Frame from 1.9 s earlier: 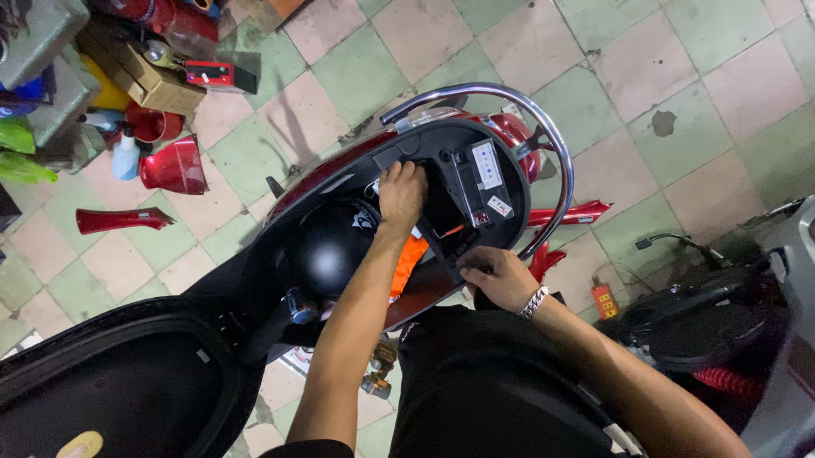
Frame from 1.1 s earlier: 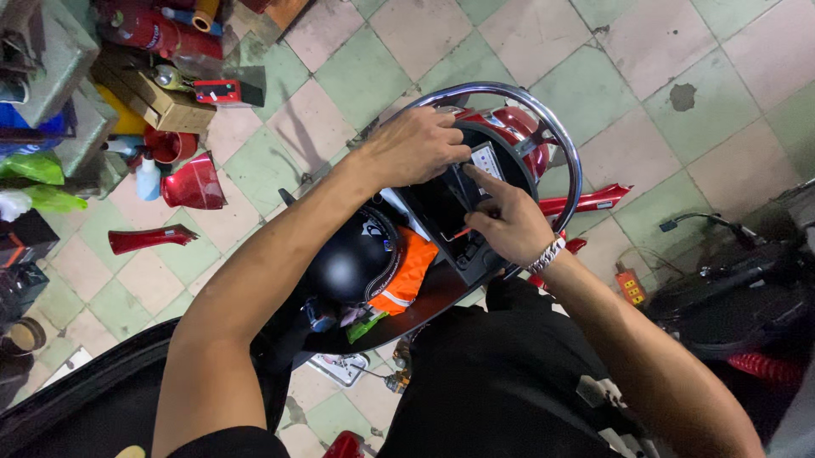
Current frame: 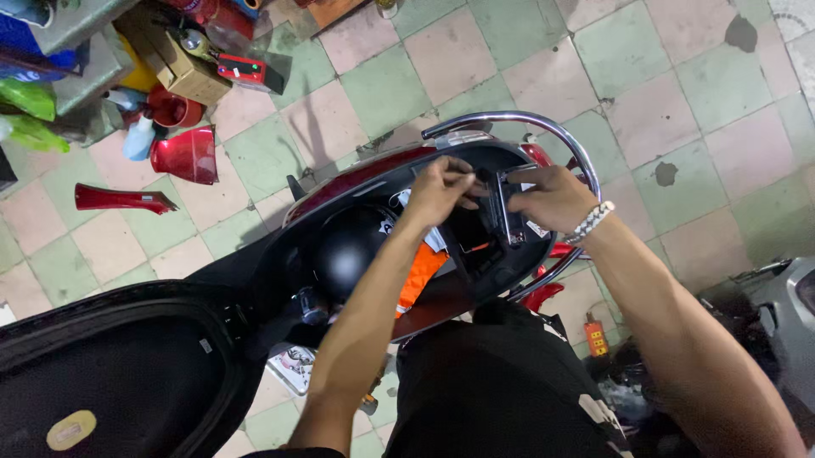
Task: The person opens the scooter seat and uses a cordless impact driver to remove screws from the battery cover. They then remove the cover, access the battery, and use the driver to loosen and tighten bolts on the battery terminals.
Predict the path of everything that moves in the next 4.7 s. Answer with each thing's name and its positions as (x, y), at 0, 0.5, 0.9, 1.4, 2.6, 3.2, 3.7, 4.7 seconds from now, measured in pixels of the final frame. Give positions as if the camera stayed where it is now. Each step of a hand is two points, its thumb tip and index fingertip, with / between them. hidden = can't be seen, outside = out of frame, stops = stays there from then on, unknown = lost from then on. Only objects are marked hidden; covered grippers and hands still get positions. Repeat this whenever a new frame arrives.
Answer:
grey cordless impact driver: (309, 305) (309, 305) (309, 305) (309, 305) (309, 305) (309, 305) (309, 305) (382, 258)
left hand: (471, 176)/(472, 175) (491, 178)/(491, 175) (499, 180)/(497, 179) (496, 183)/(497, 175) (488, 175)/(482, 171) (506, 169)/(498, 179) (301, 330)/(277, 297) (398, 258)/(401, 252)
right hand: (511, 207)/(507, 184) (521, 211)/(505, 184) (522, 208)/(504, 185) (523, 210)/(506, 185) (519, 207)/(504, 186) (507, 207)/(510, 182) (519, 190)/(517, 174) (506, 190)/(515, 176)

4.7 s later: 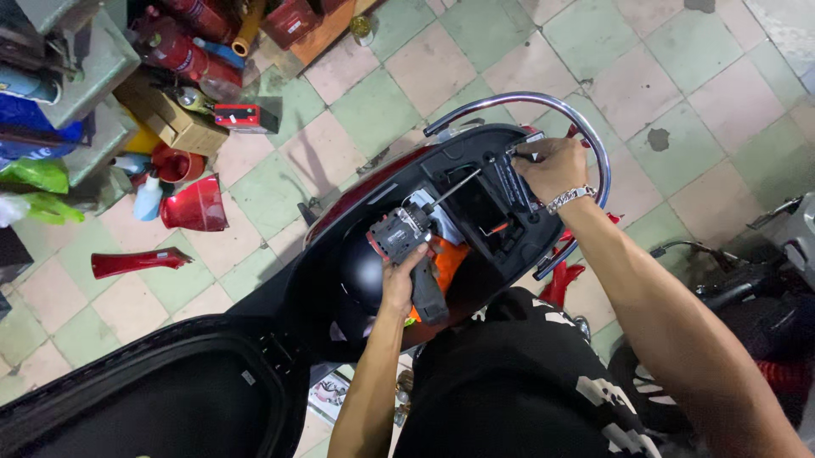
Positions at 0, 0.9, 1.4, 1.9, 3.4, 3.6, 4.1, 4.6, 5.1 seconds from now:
grey cordless impact driver: (409, 249) (410, 239) (404, 230) (403, 224) (450, 256) (447, 260) (454, 270) stops
left hand: (424, 246)/(426, 241) (430, 237)/(430, 233) (422, 227)/(428, 226) (419, 222)/(425, 224) (452, 275)/(427, 246) (449, 280)/(433, 252) (522, 286)/(519, 270) (528, 247)/(520, 240) (525, 247)/(517, 240)
right hand: (516, 162)/(521, 148) (514, 159)/(520, 148) (515, 160)/(520, 149) (514, 161)/(518, 149) (546, 260)/(533, 254) (537, 267)/(525, 256) (520, 280)/(519, 237) (548, 220)/(550, 201) (556, 221)/(542, 205)

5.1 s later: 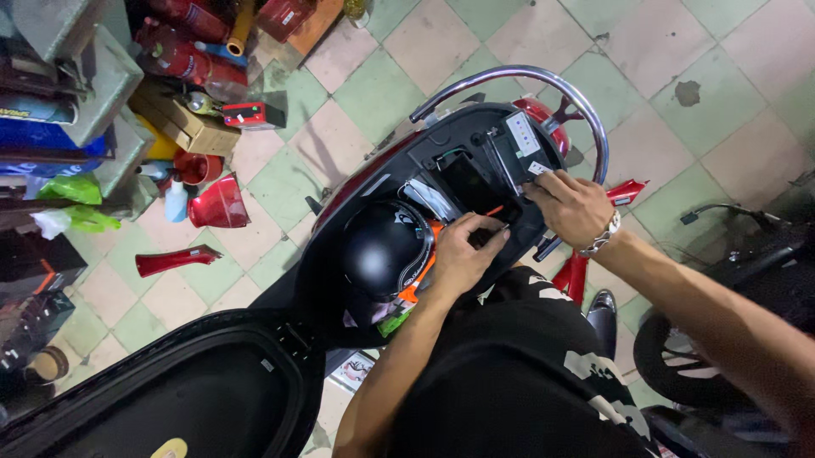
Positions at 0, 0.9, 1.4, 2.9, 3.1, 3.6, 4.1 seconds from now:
left hand: (508, 234)/(501, 227) (502, 225)/(497, 217) (502, 216)/(496, 209) (514, 192)/(512, 183) (514, 189)/(507, 188) (512, 191)/(515, 199) (515, 194)/(509, 191)
right hand: (544, 203)/(528, 187) (541, 196)/(536, 186) (520, 207)/(524, 186) (524, 244)/(530, 186) stops

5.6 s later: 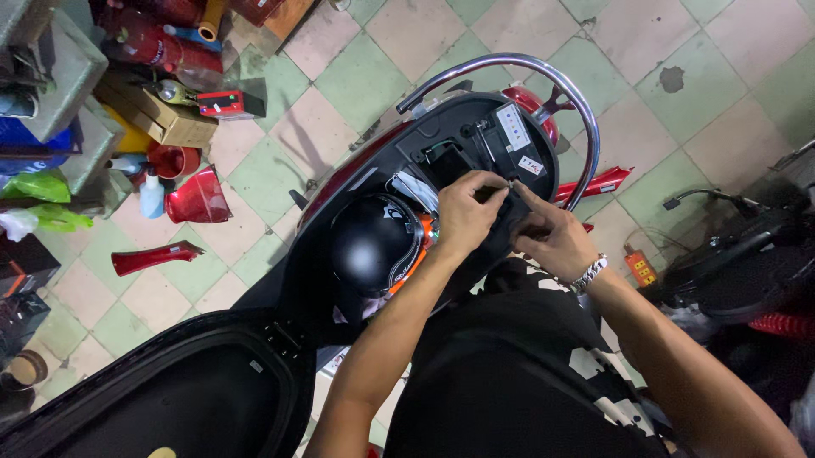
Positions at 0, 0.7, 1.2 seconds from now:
left hand: (506, 189)/(502, 182) (453, 257)/(427, 226) (442, 264)/(417, 225)

